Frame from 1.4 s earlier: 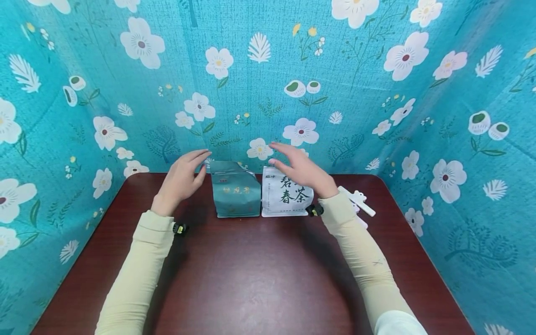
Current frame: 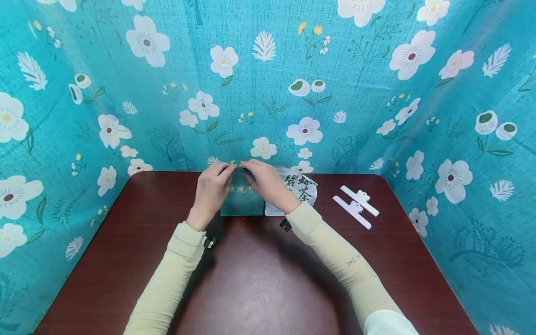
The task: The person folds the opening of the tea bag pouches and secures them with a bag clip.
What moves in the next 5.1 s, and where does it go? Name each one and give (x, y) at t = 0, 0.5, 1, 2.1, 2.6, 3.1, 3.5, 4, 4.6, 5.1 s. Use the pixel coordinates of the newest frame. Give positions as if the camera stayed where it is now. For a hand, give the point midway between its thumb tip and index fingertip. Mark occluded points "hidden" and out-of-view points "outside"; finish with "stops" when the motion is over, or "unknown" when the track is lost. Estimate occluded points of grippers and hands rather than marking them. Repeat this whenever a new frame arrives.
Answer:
green tea pouch with gold lettering: (241, 192) (242, 193) (241, 202) (248, 215) stops
left hand: (238, 169) (237, 172) (238, 175) (246, 193) (249, 191) (263, 192) stops
right hand: (244, 171) (245, 174) (246, 177) (255, 195) (260, 197) stops

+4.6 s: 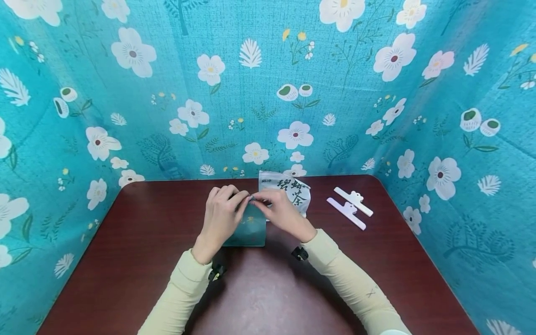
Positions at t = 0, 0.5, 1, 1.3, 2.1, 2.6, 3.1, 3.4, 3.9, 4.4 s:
left hand: (254, 197) (253, 197) (255, 199) (254, 198) (253, 196) (244, 197) stops

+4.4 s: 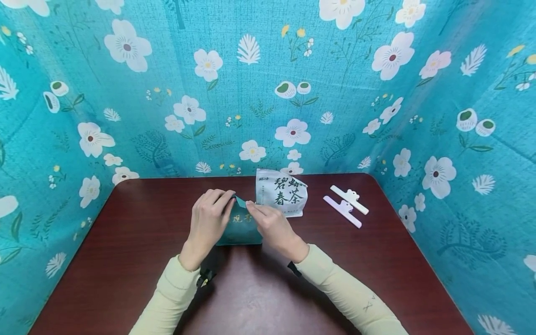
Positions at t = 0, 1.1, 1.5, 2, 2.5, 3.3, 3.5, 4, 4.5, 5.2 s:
left hand: (239, 196) (240, 199) (246, 204) (245, 202) (246, 204) stops

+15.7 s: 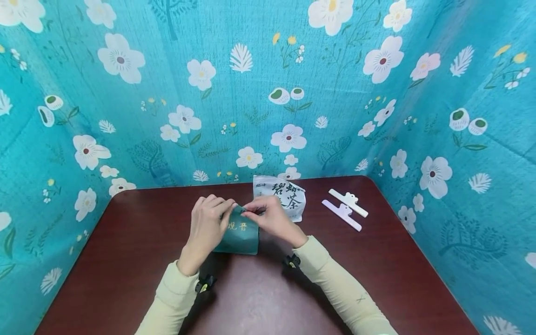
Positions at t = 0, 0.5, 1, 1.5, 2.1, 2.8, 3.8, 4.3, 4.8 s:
right hand: (245, 214) (249, 216) (251, 218) (251, 218) (251, 218) (251, 218) (254, 215) (277, 203) (312, 191)

